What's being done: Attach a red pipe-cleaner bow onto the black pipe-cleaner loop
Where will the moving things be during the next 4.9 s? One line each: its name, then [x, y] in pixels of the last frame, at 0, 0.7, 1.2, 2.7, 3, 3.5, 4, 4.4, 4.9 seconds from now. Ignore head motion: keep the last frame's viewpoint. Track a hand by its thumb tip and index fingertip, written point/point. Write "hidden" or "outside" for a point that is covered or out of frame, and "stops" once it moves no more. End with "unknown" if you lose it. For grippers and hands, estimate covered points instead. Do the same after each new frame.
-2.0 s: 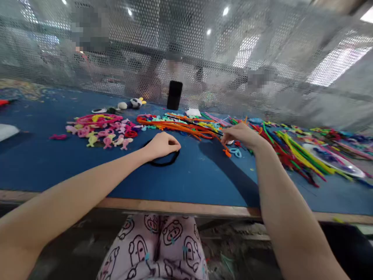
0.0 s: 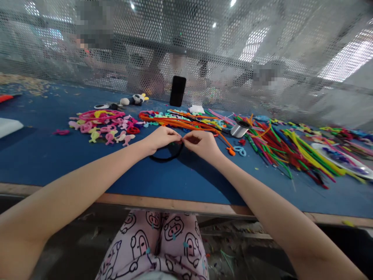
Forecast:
black pipe-cleaner loop: [166, 153] [165, 152] [164, 152] [165, 154] [166, 152] [166, 152] [167, 150] [171, 143] [176, 141]
left hand: [181, 140]/[182, 142] [181, 136]/[181, 137] [182, 136]/[183, 135] [183, 139]/[187, 137] [184, 134]/[185, 134] [185, 136]/[185, 134] [184, 132]/[183, 133] [178, 125]/[178, 128] [182, 126]/[179, 129]
right hand: [184, 142]/[182, 143] [186, 141]/[179, 142] [184, 137]/[180, 134] [185, 140]/[184, 141] [185, 138]/[185, 140] [183, 140]/[187, 141] [187, 135]/[190, 137] [191, 132]/[194, 133] [195, 126]/[200, 129]

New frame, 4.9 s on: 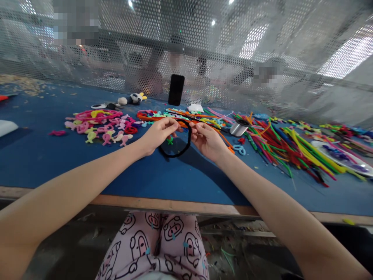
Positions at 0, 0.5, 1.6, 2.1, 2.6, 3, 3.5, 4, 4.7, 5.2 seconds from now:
black pipe-cleaner loop: [175, 140] [165, 148] [159, 158] [161, 153] [163, 153] stops
left hand: [180, 125]/[178, 129] [178, 120]/[178, 122] [187, 131]/[188, 131] [179, 139]/[177, 142] [180, 144]/[179, 143] [180, 142]/[180, 142] [181, 141]/[181, 145] [182, 147]/[183, 148] [180, 148]/[180, 152] [180, 149]/[177, 154]
right hand: [193, 125]/[199, 128] [183, 135]/[185, 139] [174, 146]/[175, 148] [178, 140]/[179, 143] [179, 139]/[179, 140] [180, 139]/[180, 141] [180, 139]/[182, 142] [185, 144]/[181, 145] [185, 146]/[183, 147] [186, 146]/[183, 150]

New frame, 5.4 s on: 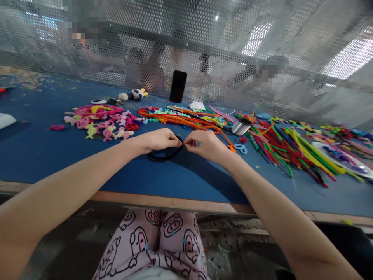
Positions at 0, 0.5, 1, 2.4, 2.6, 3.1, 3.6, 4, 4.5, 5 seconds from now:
left hand: [183, 146]/[177, 152] [185, 143]/[178, 148] [184, 140]/[177, 145] [184, 139]/[182, 141] [184, 144]/[182, 143] [182, 145]/[182, 147] [182, 146]/[181, 150] [182, 145]/[181, 149] [181, 141]/[180, 143] [177, 135]/[179, 137]

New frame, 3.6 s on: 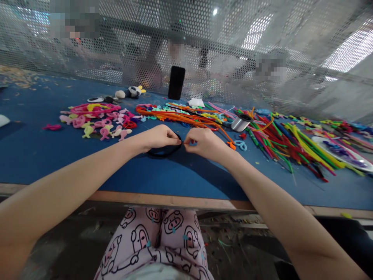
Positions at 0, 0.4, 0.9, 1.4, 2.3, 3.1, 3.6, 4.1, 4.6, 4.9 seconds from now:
left hand: [181, 144]/[180, 148] [181, 143]/[180, 146] [180, 139]/[179, 141] [176, 133]/[178, 135] [176, 129]/[177, 130] [183, 130]/[182, 134] [183, 130]/[182, 133] [184, 131]/[182, 132] [174, 137]/[177, 131] [180, 142]/[182, 139]
right hand: [187, 145]/[186, 148] [185, 143]/[186, 145] [184, 141]/[184, 144] [184, 136]/[186, 138] [186, 129]/[193, 133] [184, 131]/[186, 128] [184, 131]/[185, 132] [180, 137]/[182, 139] [183, 131]/[185, 134] [183, 131]/[185, 133]

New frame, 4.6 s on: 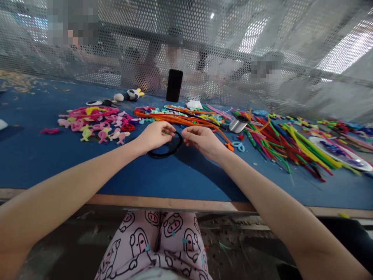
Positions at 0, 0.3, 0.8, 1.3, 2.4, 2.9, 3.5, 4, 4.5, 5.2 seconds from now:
left hand: [172, 139]/[175, 133] [178, 144]/[180, 141] [181, 141]/[181, 140] [179, 139]/[179, 141] [181, 141]/[178, 143] [180, 143]/[177, 146] [181, 139]/[179, 141] [180, 133]/[179, 133] [180, 139]/[176, 134] [180, 140]/[172, 127]
right hand: [181, 133]/[183, 136] [181, 133]/[183, 135] [181, 132]/[184, 135] [181, 132]/[184, 135] [181, 134]/[183, 136] [180, 141]/[177, 140] [179, 136]/[179, 137] [181, 132]/[181, 132] [179, 135]/[179, 135] [179, 138]/[180, 137]

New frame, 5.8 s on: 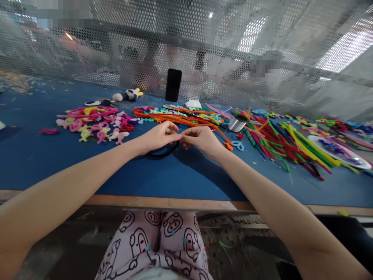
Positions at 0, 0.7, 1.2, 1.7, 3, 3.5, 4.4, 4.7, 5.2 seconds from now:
left hand: [181, 136]/[178, 133] [180, 136]/[177, 134] [177, 138]/[176, 130] [177, 137]/[170, 127] [176, 138]/[171, 127] [176, 136]/[174, 125] [178, 132]/[175, 122] [178, 132]/[178, 126] [179, 136]/[178, 137]
right hand: [177, 139]/[179, 140] [179, 136]/[181, 139] [178, 138]/[180, 140] [180, 139]/[178, 132] [179, 139]/[178, 136] [181, 135]/[178, 136] [181, 131]/[182, 132] stops

